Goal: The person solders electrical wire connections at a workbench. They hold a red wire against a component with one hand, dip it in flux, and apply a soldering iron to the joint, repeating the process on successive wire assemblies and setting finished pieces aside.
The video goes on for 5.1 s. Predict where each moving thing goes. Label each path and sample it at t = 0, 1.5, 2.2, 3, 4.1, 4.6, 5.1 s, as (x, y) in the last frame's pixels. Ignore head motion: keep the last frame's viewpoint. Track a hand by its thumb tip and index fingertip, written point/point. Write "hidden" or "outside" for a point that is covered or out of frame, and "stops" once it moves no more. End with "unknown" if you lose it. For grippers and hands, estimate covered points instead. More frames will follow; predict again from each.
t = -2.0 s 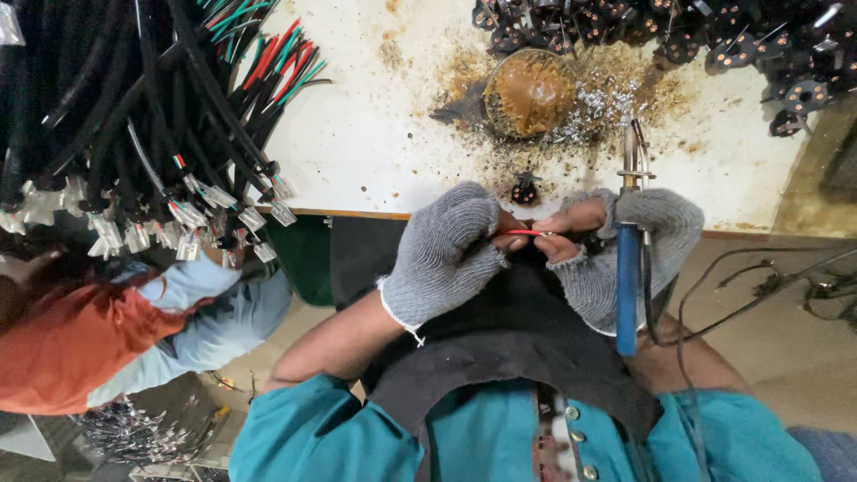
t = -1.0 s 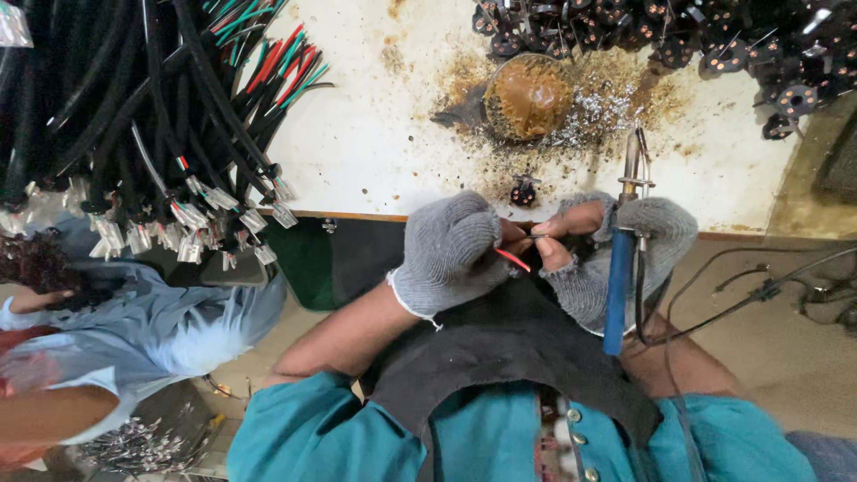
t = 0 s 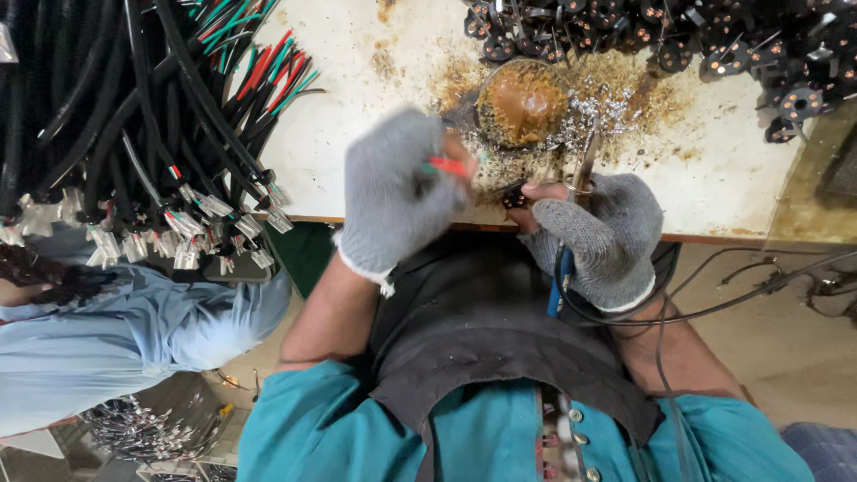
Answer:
blue-handled soldering iron: (576, 221) (566, 276) (569, 277) (564, 277) (595, 207) (607, 232) (621, 246)
black sleeved cable with red and green wires: (431, 165) (489, 212) (489, 214) (491, 213) (492, 214) (489, 217) (492, 248)
round black connector with copper terminals: (516, 195) (513, 188) (513, 188) (513, 188) (514, 189) (514, 191) (516, 213)
left hand: (473, 178)/(462, 166) (494, 225)/(491, 200) (498, 226)/(488, 204) (497, 226)/(491, 201) (498, 225)/(490, 202) (497, 224)/(490, 203) (502, 264)/(503, 246)
right hand: (515, 210)/(531, 209) (546, 269)/(539, 252) (545, 272)/(540, 252) (551, 269)/(539, 259) (536, 215)/(543, 191) (530, 226)/(556, 223) (528, 263)/(545, 250)

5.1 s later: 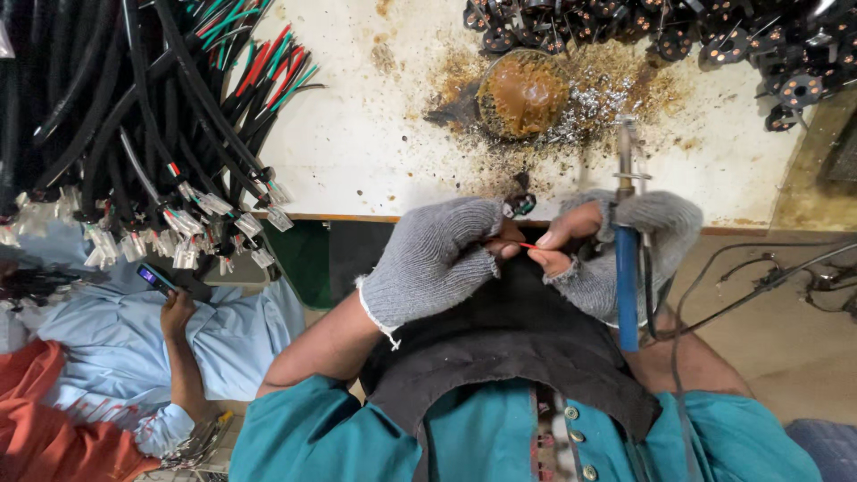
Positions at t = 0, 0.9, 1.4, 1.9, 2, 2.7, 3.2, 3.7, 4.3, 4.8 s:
blue-handled soldering iron: (625, 234) (615, 241) (637, 201) (625, 198) (622, 203) (607, 251) (562, 237) (576, 207) (583, 220) (574, 269)
black sleeved cable with red and green wires: (495, 240) (491, 245) (436, 101) (437, 102) (436, 105) (467, 257) (488, 220) (497, 192) (499, 199) (494, 187)
round black connector with copper terminals: (520, 202) (489, 189) (454, 31) (452, 30) (449, 31) (520, 226) (513, 209) (520, 184) stops
left hand: (507, 254)/(507, 236) (512, 249)/(494, 251) (476, 100)/(454, 100) (482, 101)/(456, 100) (481, 104)/(455, 102) (491, 292)/(477, 281) (495, 250)/(477, 237) (498, 217)/(491, 194) (502, 206)/(496, 195) (498, 199)/(494, 188)
right hand: (531, 254)/(548, 241) (545, 248)/(547, 235) (553, 192)/(589, 189) (548, 193)/(586, 181) (545, 194)/(585, 184) (524, 254)/(538, 218) (513, 213)/(515, 202) (523, 200)/(547, 194) (526, 236)/(544, 192) (540, 270)/(546, 251)

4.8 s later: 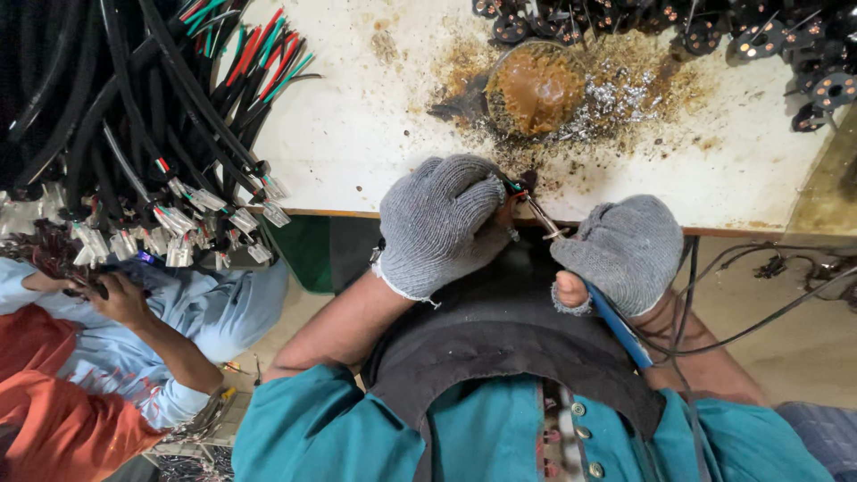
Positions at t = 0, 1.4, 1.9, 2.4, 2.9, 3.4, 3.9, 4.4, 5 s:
blue-handled soldering iron: (583, 276) (572, 271) (581, 274) (574, 271) (574, 270) (621, 226) (604, 223) (635, 226) (595, 281)
right hand: (547, 276)/(553, 256) (552, 265)/(550, 247) (557, 268)/(551, 248) (561, 262)/(546, 247) (555, 273)/(547, 250) (568, 232)/(574, 223) (542, 222)/(562, 198) (554, 218)/(563, 205) (559, 263)/(557, 244)

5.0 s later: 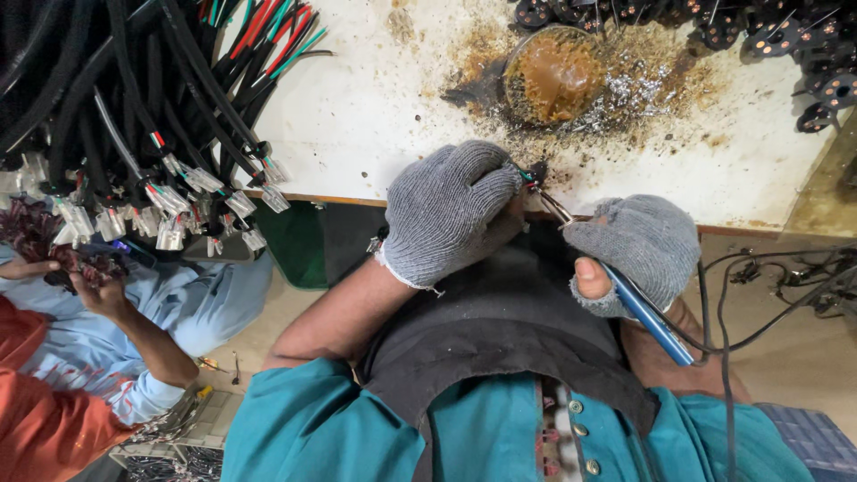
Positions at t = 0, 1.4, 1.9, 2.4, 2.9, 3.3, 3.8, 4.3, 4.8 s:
blue-handled soldering iron: (609, 272) (616, 279) (663, 215) (614, 200) (626, 211) (600, 225) (622, 200) (595, 227) (600, 222)
right hand: (574, 253)/(571, 235) (574, 257)/(577, 238) (615, 215)/(607, 209) (547, 183)/(558, 171) (557, 191)/(569, 187) (553, 200)/(554, 198) (567, 178)/(575, 167) (545, 199)/(548, 202) (527, 204)/(547, 199)

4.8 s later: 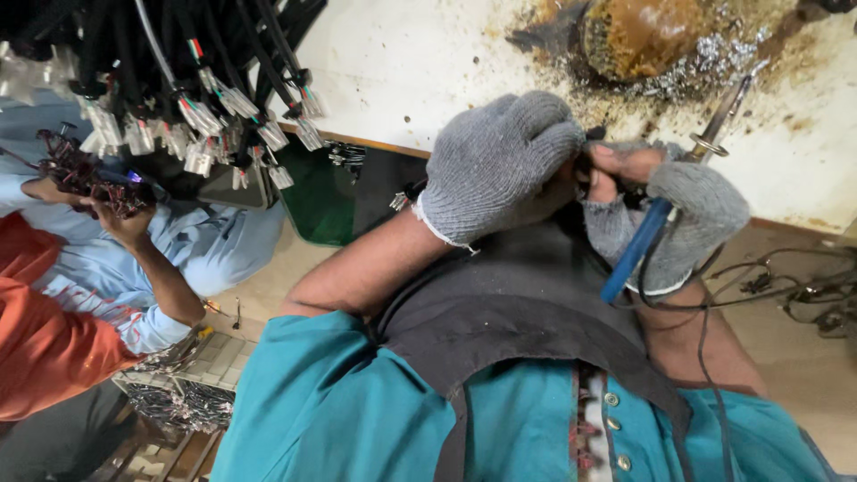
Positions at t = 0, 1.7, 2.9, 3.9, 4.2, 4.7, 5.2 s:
blue-handled soldering iron: (672, 191) (708, 282) (753, 195) (701, 170) (697, 172) (758, 210) (682, 238)
black sleeved cable with red and green wires: (573, 158) hidden outside outside outside hidden hidden
round black connector with copper terminals: hidden hidden (601, 162) (606, 138) (605, 135) (614, 129) (614, 129)
black sleeved cable with red and green wires: hidden hidden hidden hidden outside (534, 192) (560, 213)
right hand: (592, 164)/(614, 161) (665, 185)/(694, 173) (645, 171)/(729, 158) (611, 152)/(664, 160) (609, 148)/(660, 161) (642, 178)/(691, 169) (595, 224)/(636, 204)

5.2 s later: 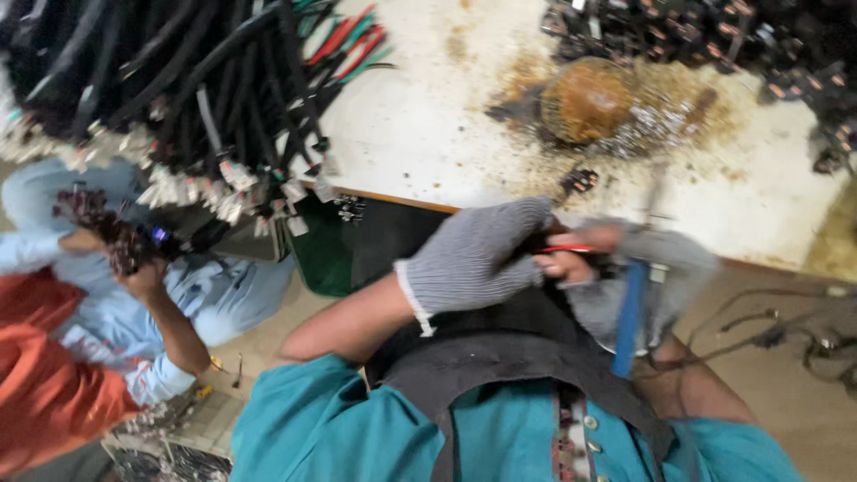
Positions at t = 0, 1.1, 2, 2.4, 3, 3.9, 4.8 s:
blue-handled soldering iron: (639, 268) (678, 230) (680, 225) (692, 237) (664, 202) (640, 276) (601, 281)
black sleeved cable with red and green wires: (533, 248) (549, 233) (546, 227) (503, 210) (514, 99) (548, 190) (555, 186)
left hand: (540, 273)/(552, 214) (545, 253)/(548, 217) (557, 241)/(563, 225) (548, 198)/(533, 200) (555, 101)/(537, 94) (554, 210)/(548, 186) (562, 200)/(558, 177)
right hand: (565, 258)/(599, 241) (580, 237)/(595, 232) (590, 243)/(626, 225) (612, 212)/(642, 207) (593, 178)/(628, 191) (596, 263)/(617, 227) (582, 268)/(583, 260)

